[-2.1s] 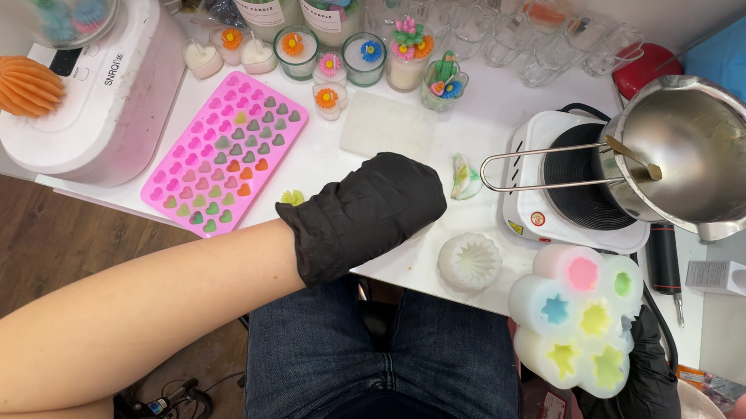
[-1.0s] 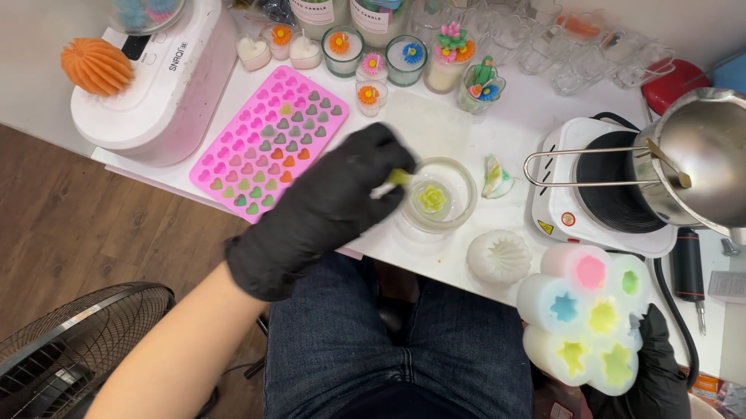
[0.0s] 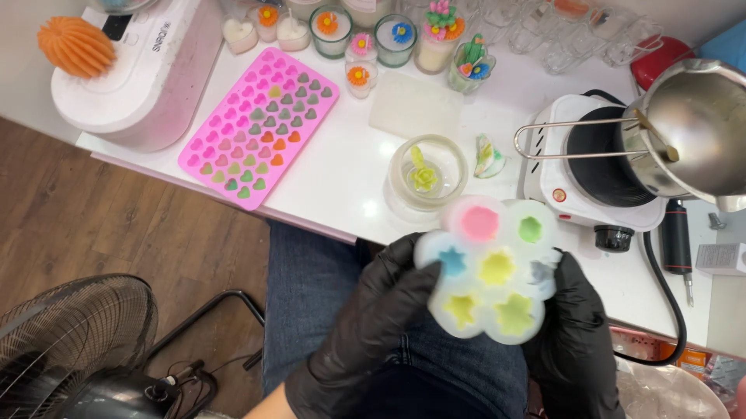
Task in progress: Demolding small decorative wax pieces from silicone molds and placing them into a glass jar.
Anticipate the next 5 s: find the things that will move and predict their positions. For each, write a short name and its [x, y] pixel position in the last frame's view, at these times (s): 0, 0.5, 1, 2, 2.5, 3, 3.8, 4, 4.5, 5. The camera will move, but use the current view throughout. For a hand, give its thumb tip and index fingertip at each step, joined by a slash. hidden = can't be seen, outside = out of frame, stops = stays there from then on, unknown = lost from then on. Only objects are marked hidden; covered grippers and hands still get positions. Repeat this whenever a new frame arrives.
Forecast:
white flower-shaped silicone mold: [490, 268] [470, 302] [460, 313] [459, 304] [441, 287] [439, 276] [389, 289] [375, 282] [375, 270] [384, 254]
yellow-green wax succulent: [497, 268] [470, 308] [462, 316] [460, 318] [454, 296] [459, 292] [489, 234] [486, 216] [449, 171] [448, 172]
yellow-green wax succulent: [460, 310] [424, 337] [411, 334] [418, 336] [417, 322] [420, 317] [363, 316] [349, 310] [348, 298] [360, 283]
bright green wax succulent: [530, 229] [514, 288] [511, 298] [504, 298] hidden hidden [418, 264] [402, 258] [402, 247] [405, 221]
left hand: [431, 267]/[450, 249] [438, 307]/[441, 266] [433, 304]/[448, 280] [439, 301]/[441, 279] [433, 284]/[436, 264] [431, 280]/[435, 256] [371, 274]/[380, 262] [356, 270]/[368, 258] [354, 256]/[366, 246] [352, 248]/[373, 235]

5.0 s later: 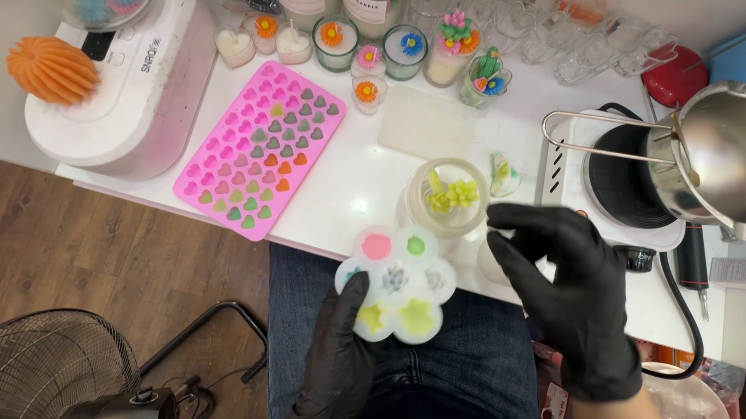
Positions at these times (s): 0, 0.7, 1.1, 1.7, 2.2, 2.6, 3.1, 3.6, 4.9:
white flower-shaped silicone mold: [395, 283] [472, 291] [465, 293] [453, 291] [426, 281] [417, 281] [413, 270] [335, 250] [379, 235]
yellow-green wax succulent: [371, 315] [465, 344] [471, 354] [481, 349] [464, 344] [468, 336] [499, 330] [489, 275] [464, 214]
bright green wax succulent: [416, 246] [482, 241] [462, 244] [480, 263] [441, 247] [447, 254] [400, 231] [315, 214] [413, 183]
left hand: [361, 279]/[381, 260] [448, 342]/[438, 294] [441, 344]/[439, 301] [455, 356]/[422, 295] [437, 336]/[409, 288] [438, 347]/[408, 297] [417, 320]/[389, 282] [336, 289]/[330, 263] [338, 248]/[352, 196]
right hand: [491, 245]/[499, 213] [498, 338]/[489, 290] [501, 342]/[543, 279] [499, 376]/[521, 340] [448, 364]/[484, 316] [448, 360]/[476, 306] [514, 331]/[507, 285] [513, 279]/[490, 242] [554, 260]/[543, 232]

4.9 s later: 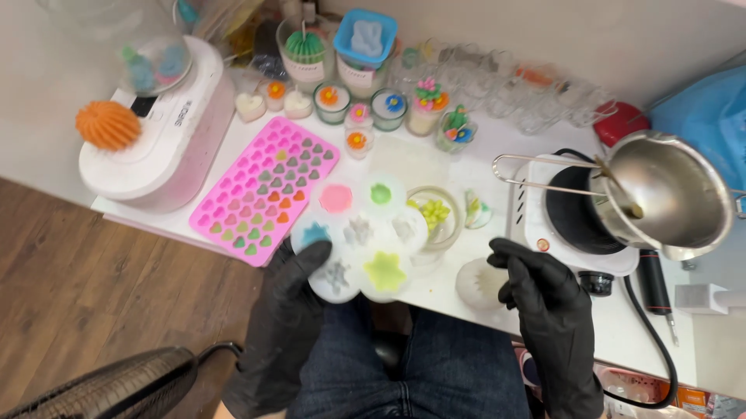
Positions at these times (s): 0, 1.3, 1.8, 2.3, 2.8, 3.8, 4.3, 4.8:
white flower-shaped silicone mold: [358, 236] [505, 89] [530, 69] [527, 100] [540, 83] [437, 287] [452, 301] [449, 296]
bright green wax succulent: [380, 193] [531, 77] [563, 61] hidden hidden [455, 341] [458, 359] [464, 355]
left hand: [326, 248]/[339, 209] [486, 53]/[488, 41] [435, 139]/[439, 112] [497, 151]/[532, 70] [506, 90]/[532, 62] [384, 330]/[389, 277] [440, 347]/[434, 300] [440, 340]/[442, 305]
right hand: [511, 266]/[503, 244] [554, 302]/[547, 280] [522, 287]/[525, 259] [512, 303]/[514, 279] [539, 312]/[539, 287] [469, 345]/[473, 280] [485, 332]/[484, 279] [489, 323]/[472, 292]

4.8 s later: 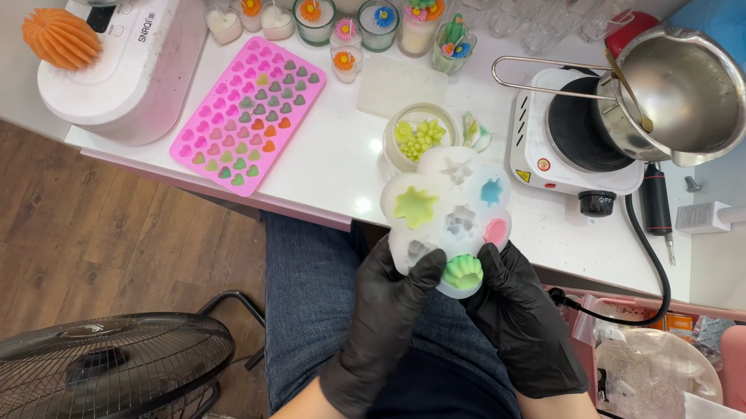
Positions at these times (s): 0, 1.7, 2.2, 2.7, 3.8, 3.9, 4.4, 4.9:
white flower-shaped silicone mold: [448, 216] [478, 206] [479, 191] [459, 187] [445, 184] [448, 187] [474, 192] [490, 223]
bright green wax succulent: [463, 272] [443, 263] [471, 247] [464, 244] [459, 273] [483, 268] [554, 213] [554, 213]
left hand: [438, 258]/[440, 227] [471, 271]/[433, 230] [474, 290]/[431, 236] [438, 225]/[445, 197] [429, 228]/[434, 203] [427, 228]/[422, 204] [436, 222]/[442, 197] [456, 233]/[463, 214]
right hand: [489, 248]/[471, 222] [485, 387]/[509, 343] [496, 237]/[501, 208] [491, 226]/[504, 188] [453, 296]/[462, 258] [476, 291]/[489, 252] [550, 228]/[575, 201] [548, 260]/[567, 231]

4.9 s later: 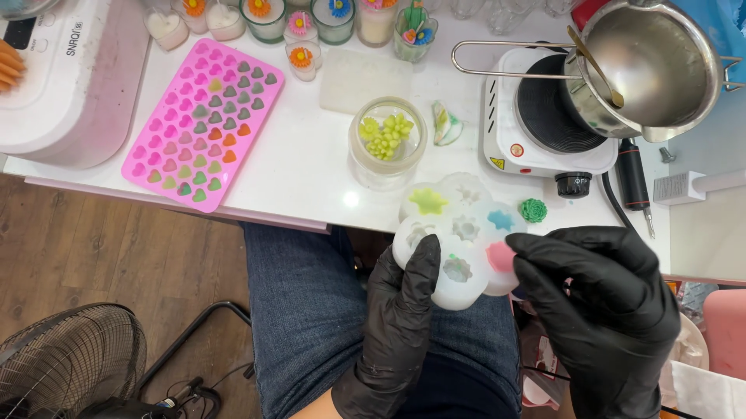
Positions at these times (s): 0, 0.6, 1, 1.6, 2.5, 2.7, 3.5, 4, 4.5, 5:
white flower-shaped silicone mold: [462, 236] [450, 237] [445, 224] [488, 209] [535, 183] [545, 167] [741, 19] [737, 34] outside outside
left hand: [429, 248]/[437, 223] [431, 259]/[433, 233] [444, 253]/[441, 234] [463, 211]/[462, 192] [505, 192]/[505, 171] [503, 190]/[501, 161] outside outside outside outside
right hand: [526, 270]/[543, 238] [480, 299]/[491, 260] [456, 281]/[470, 245] [570, 260]/[565, 220] [680, 80]/[699, 65] [671, 150]/[642, 172] outside [744, 60]/outside outside outside

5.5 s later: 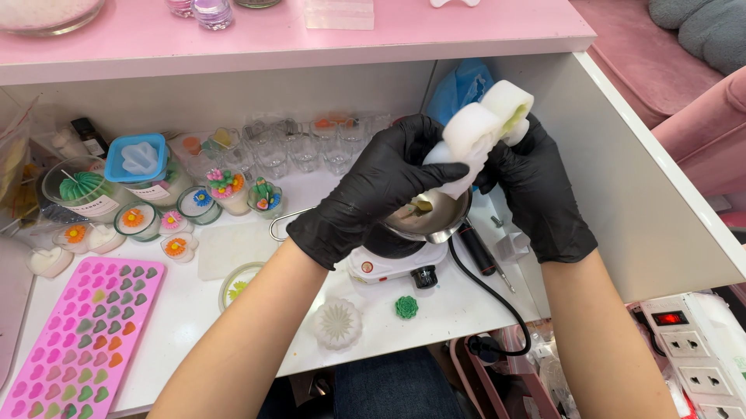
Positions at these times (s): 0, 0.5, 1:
white flower-shaped silicone mold: [478, 136] [474, 146] [459, 172]
left hand: [461, 166]/[454, 138] [427, 171]/[436, 125] [423, 152]/[447, 128]
right hand: [490, 136]/[487, 119] [487, 156]/[508, 131] [473, 168]/[484, 139]

